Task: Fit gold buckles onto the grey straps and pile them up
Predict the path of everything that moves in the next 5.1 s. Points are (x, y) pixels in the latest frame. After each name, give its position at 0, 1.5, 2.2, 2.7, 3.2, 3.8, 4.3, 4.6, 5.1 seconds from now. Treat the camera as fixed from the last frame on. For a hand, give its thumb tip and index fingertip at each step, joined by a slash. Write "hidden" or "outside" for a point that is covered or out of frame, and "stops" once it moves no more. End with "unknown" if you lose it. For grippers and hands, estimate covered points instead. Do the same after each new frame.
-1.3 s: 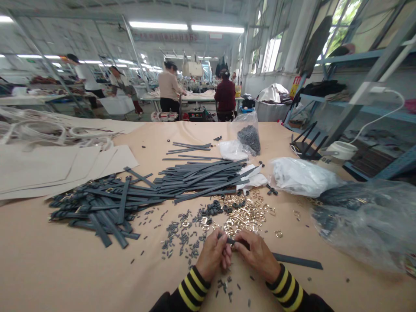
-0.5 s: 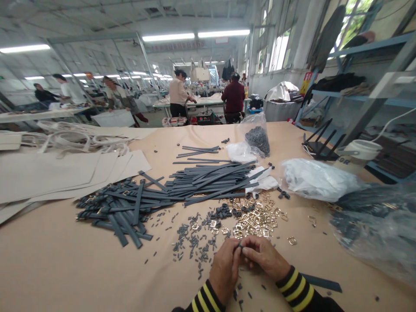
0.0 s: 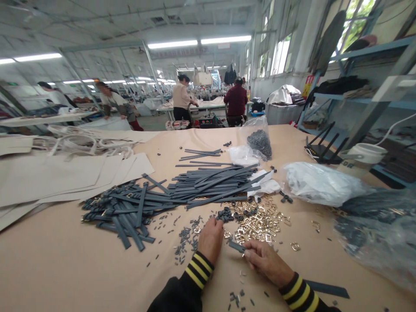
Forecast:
grey strap: (286, 276) (280, 273) (245, 258) hidden hidden (285, 278) (286, 267) (287, 269) (288, 269)
left hand: (220, 229)/(223, 231) (244, 255)/(243, 251) (242, 253)/(239, 252) unknown

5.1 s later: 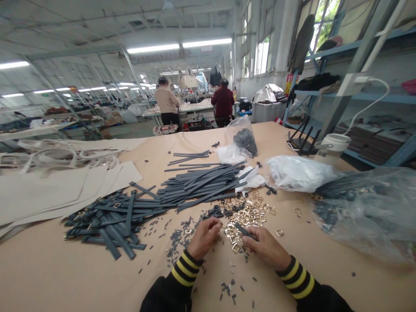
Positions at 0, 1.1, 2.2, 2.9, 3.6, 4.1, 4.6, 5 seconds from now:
grey strap: (272, 254) (253, 255) (257, 264) (281, 279) (272, 277) (273, 280) (284, 287) (272, 280)
gold buckle: (219, 228) (225, 247) (228, 245) (231, 252) (235, 261) (233, 258) (233, 257) (233, 255)
left hand: (220, 224)/(221, 230) (229, 242)/(230, 253) (227, 242)/(232, 242) (227, 248)/(228, 249) (238, 256)/(236, 257) (234, 256)/(238, 260) (234, 255)/(237, 259) (235, 253)/(234, 258)
right hand: (242, 238)/(245, 244) (232, 249)/(233, 257) (237, 248)/(238, 252) (242, 261)/(239, 264) (238, 259)/(241, 259) (238, 261)/(238, 265) (238, 257)/(239, 261) (237, 256)/(242, 256)

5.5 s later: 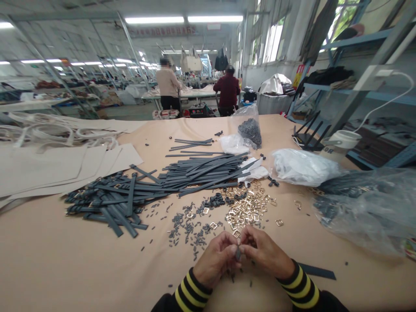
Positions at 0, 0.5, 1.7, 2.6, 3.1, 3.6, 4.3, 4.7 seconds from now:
grey strap: (286, 264) (271, 267) (251, 223) (255, 218) (256, 218) (257, 221) (255, 223) (263, 232)
small dark keeper loop: hidden hidden (228, 202) (244, 223) (238, 229) (235, 233) (248, 226) (250, 233)
left hand: (237, 247)/(237, 246) (238, 243)/(233, 247) (232, 227)/(229, 231) (234, 228)/(231, 232) (234, 229)/(233, 235) (233, 230)/(235, 237) (237, 231)/(237, 234) (234, 230)/(234, 238)
right hand: (240, 248)/(242, 246) (245, 250)/(242, 259) (232, 202)/(231, 204) (241, 230)/(247, 228) (236, 231)/(242, 230) (236, 233)/(236, 233) (255, 227)/(248, 217) (256, 237)/(256, 238)

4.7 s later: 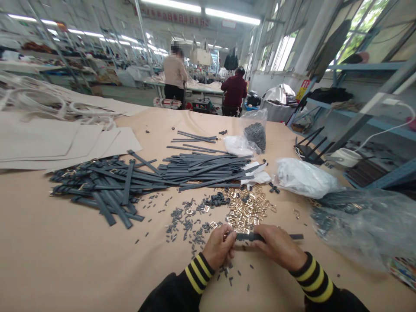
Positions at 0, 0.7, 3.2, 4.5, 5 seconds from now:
grey strap: (263, 237) (262, 251) (140, 161) stops
grey strap: (224, 179) (224, 179) (223, 175) (262, 224) (261, 223)
small dark keeper loop: (251, 237) (242, 243) hidden hidden hidden
left hand: (236, 232)/(235, 240) (238, 237)/(236, 243) (188, 192)/(189, 192) (230, 221)/(227, 227) (230, 220)/(227, 226)
right hand: (257, 242)/(256, 242) (245, 247)/(250, 257) (239, 236)/(239, 245) (275, 218)/(269, 217) (277, 217)/(270, 216)

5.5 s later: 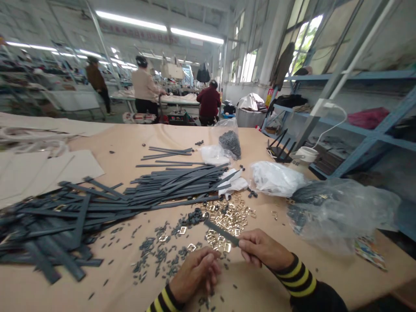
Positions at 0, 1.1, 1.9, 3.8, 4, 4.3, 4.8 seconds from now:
grey strap: (250, 248) (249, 260) (256, 258) hidden (209, 248) (235, 263) (237, 246)
left hand: (216, 255)/(221, 262) (205, 243)/(206, 249) (213, 255)/(215, 264) unknown
right hand: (239, 242)/(239, 254) (215, 255)/(214, 260) (217, 257)/(215, 263) unknown

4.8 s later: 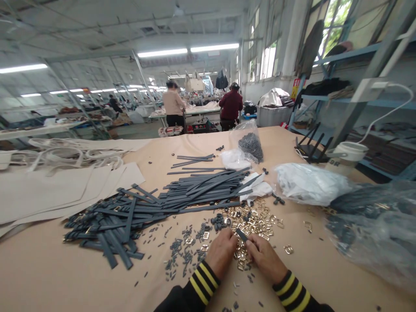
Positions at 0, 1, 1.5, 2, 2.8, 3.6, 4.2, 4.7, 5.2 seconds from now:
grey strap: (261, 257) (262, 263) (262, 266) (271, 278) (281, 287) (257, 277) (232, 279) (239, 280) (246, 282)
gold buckle: (233, 234) (239, 251) (236, 251) (235, 255) (237, 257) (236, 258) hidden hidden hidden
left hand: (238, 243)/(242, 245) (241, 250)/(241, 255) (237, 257)/(243, 261) (230, 243)/(230, 249) (238, 258)/(239, 259) (236, 259)/(237, 262) (233, 270)/(236, 268) unknown
right hand: (247, 241)/(249, 251) (243, 253)/(243, 255) (242, 254)/(242, 254) (242, 257)/(240, 259) (238, 259)/(239, 263) (236, 257)/(242, 259) (235, 276)/(242, 262) unknown

